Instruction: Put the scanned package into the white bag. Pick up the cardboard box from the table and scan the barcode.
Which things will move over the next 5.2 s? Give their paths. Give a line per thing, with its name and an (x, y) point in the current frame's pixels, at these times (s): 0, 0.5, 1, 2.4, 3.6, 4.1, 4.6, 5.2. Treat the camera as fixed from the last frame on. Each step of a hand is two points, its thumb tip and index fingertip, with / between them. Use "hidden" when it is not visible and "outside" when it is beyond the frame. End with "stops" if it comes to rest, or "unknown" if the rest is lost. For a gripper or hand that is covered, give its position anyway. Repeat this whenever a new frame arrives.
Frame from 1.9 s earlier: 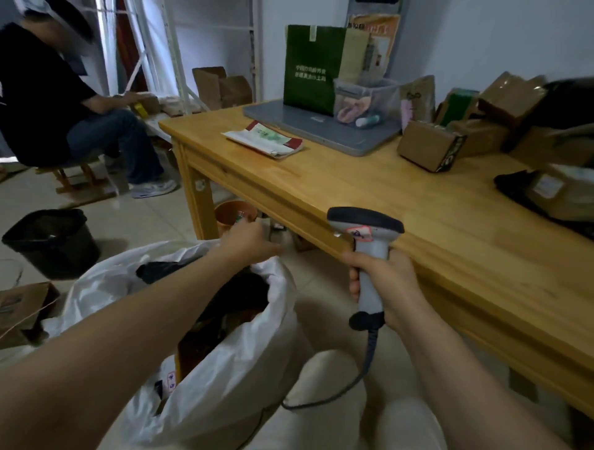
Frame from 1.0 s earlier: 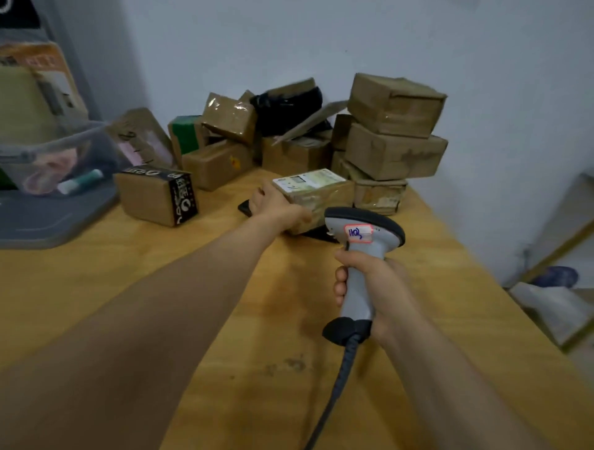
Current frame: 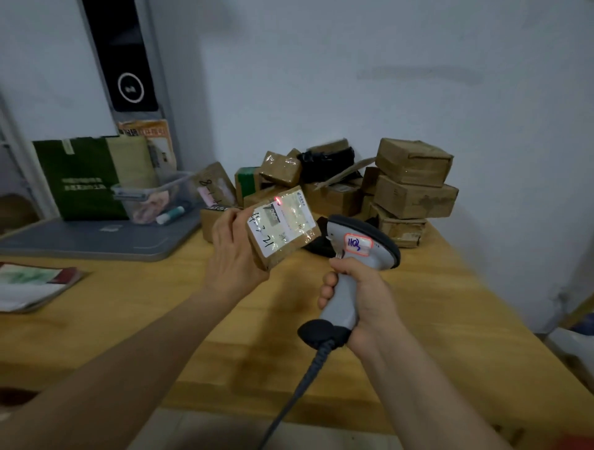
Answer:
grey barcode scanner: (351, 269) (337, 274) (325, 272) outside outside outside outside outside
small taped cardboard box with white label: (282, 225) (259, 227) (248, 223) outside outside outside outside hidden
left hand: (273, 268)/(246, 205) (251, 272)/(219, 219) (242, 268)/(206, 215) outside outside outside outside outside
right hand: (321, 264)/(328, 269) (300, 263)/(308, 269) (286, 262)/(296, 265) outside outside outside outside outside

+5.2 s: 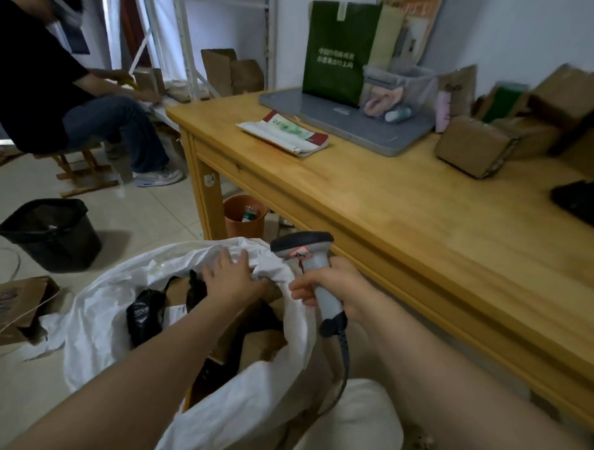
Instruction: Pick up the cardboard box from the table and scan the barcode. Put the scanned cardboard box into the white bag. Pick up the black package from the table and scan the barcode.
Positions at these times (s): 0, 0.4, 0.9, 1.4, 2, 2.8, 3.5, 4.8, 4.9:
grey barcode scanner: (316, 269) outside outside outside outside outside outside (467, 273) (411, 282)
black plastic mailer package: (575, 199) (575, 199) (575, 199) outside outside outside outside (341, 172) (279, 192)
left hand: (270, 275)/(244, 246) (486, 207)/(473, 161) outside outside outside outside outside (312, 127)/(298, 116) (256, 142)/(246, 135)
right hand: (293, 285)/(300, 275) (564, 208)/(560, 222) outside outside outside outside outside (420, 272)/(425, 270) (366, 282)/(375, 285)

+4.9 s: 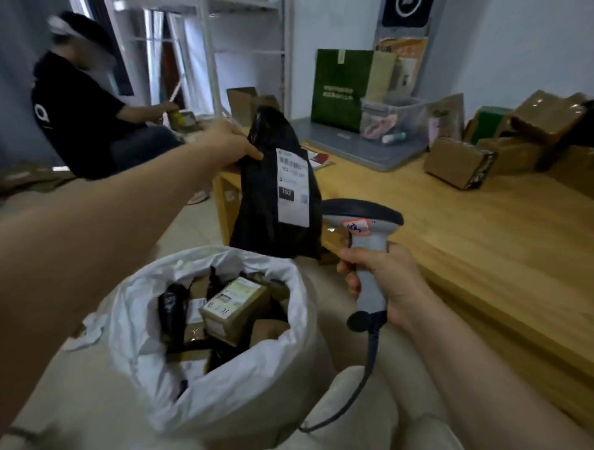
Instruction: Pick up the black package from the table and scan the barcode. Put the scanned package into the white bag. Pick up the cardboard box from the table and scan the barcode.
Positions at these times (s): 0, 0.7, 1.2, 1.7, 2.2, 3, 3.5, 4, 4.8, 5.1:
grey barcode scanner: (368, 251) (406, 239) outside (571, 200) (585, 231) (566, 244) (583, 259) (585, 260) (534, 239) (528, 242)
black plastic mailer package: (277, 190) (201, 282) stops
cardboard box with black printed tape: (459, 163) (459, 163) (459, 163) (463, 171) (503, 202) (484, 226) (488, 231) (491, 234) (452, 174) (444, 166)
left hand: (262, 156)/(255, 151) (320, 226)/(314, 226) (491, 196)/(486, 181) (464, 174)/(517, 152) (489, 231)/(515, 182) (474, 207)/(438, 200) (487, 228)/(514, 178) (483, 203)/(466, 220) (436, 201)/(421, 192) (428, 192)/(419, 182)
right hand: (337, 251)/(342, 253) (376, 239)/(379, 241) outside (544, 189)/(544, 190) (549, 220)/(555, 223) (533, 229)/(539, 235) (549, 243)/(547, 247) (559, 235)/(558, 237) (494, 221)/(500, 237) (480, 236)/(493, 244)

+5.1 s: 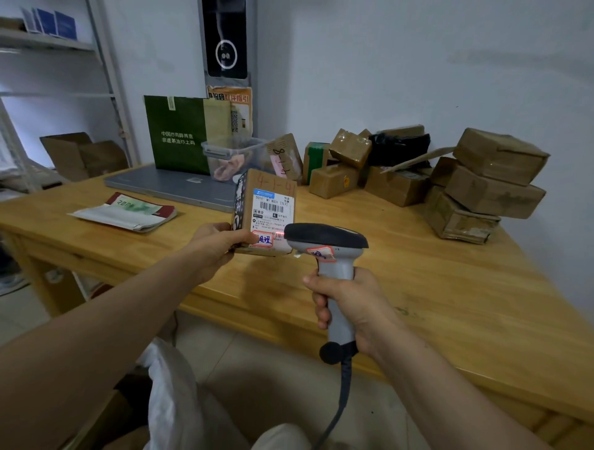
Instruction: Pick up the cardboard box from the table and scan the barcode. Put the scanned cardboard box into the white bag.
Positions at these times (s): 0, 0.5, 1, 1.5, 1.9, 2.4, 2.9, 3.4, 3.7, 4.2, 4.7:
grey barcode scanner: (334, 275) (336, 255) (324, 256) (203, 321) (178, 365) (182, 343) (179, 344) (178, 347) (149, 372) (136, 377) (64, 317)
cardboard box with black printed tape: (265, 212) (263, 212) (245, 208) (45, 329) (64, 373) (106, 373) (141, 382) (154, 389) (37, 389) stops
large white woven sack: (162, 399) (162, 399) (162, 399) (162, 399) (162, 399) outside outside outside outside outside outside
left hand: (258, 240)/(249, 231) (257, 240)/(248, 230) (235, 231)/(225, 224) (32, 322)/(9, 340) (51, 372)/(20, 361) (92, 371)/(78, 348) (134, 371)/(130, 360) (140, 359)/(145, 343) (15, 404)/(9, 398) outside outside
right hand: (299, 279)/(310, 283) (300, 259)/(311, 265) (289, 256)/(300, 264) (168, 336)/(180, 339) (157, 380)/(174, 377) (166, 358)/(174, 348) (158, 362)/(168, 347) (160, 365)/(169, 348) (130, 398)/(147, 379) (125, 407)/(139, 386) (56, 341)/(62, 329)

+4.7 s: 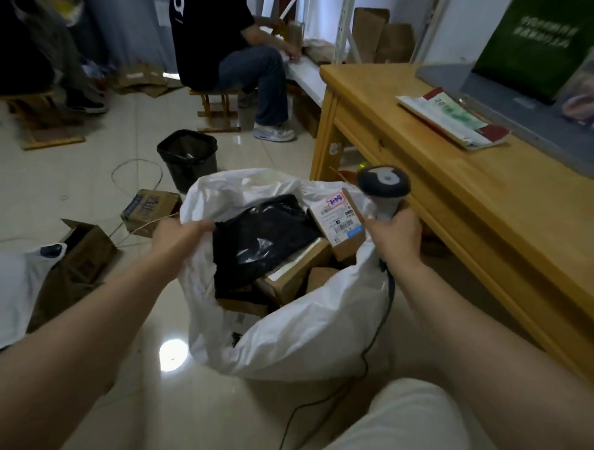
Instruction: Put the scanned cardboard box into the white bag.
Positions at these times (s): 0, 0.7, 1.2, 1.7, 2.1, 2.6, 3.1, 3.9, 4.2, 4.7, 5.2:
grey barcode scanner: (384, 202) (386, 261) (371, 303) (395, 250) (362, 209) (366, 220) (396, 245) (511, 171) (417, 172) (361, 211) (357, 201)
cardboard box with black printed tape: (340, 223) (340, 223) (340, 223) (340, 223) (340, 223) (340, 223) (340, 223) (365, 224) (342, 212) (309, 203) (272, 204)
large white woven sack: (283, 274) (270, 297) (274, 312) (272, 311) (279, 276) (277, 260) (279, 274) (408, 189) (321, 200) (265, 228) (265, 210)
left hand: (211, 225)/(194, 225) (193, 266)/(176, 274) (229, 357)/(214, 353) (215, 253)/(176, 241) (238, 204)/(227, 200) (223, 179)/(223, 181) (280, 210)/(264, 176) (349, 216)/(340, 210) (359, 229)/(314, 206) (329, 229)/(290, 201) (280, 221)/(270, 219)
right hand: (369, 219)/(377, 211) (364, 267)/(383, 265) (342, 315)/(364, 303) (371, 259)/(386, 257) (349, 220)/(361, 210) (359, 239)/(367, 227) (375, 256)/(386, 250) (481, 184)/(503, 182) (402, 184)/(407, 181) (359, 219)/(362, 215) (352, 216)/(357, 207)

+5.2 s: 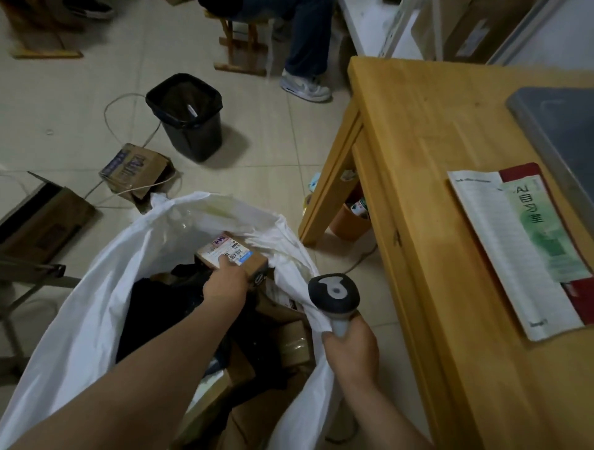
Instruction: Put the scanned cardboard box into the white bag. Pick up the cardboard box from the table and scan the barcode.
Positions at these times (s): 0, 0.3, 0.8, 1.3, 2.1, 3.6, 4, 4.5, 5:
grey barcode scanner: (336, 311) (335, 318) (556, 441) hidden hidden hidden hidden hidden hidden
left hand: (239, 282)/(232, 270) (234, 276)/(225, 248) (363, 295)/(385, 224) unknown
right hand: (321, 333)/(331, 323) (316, 333)/(328, 328) (482, 412)/(480, 428) unknown

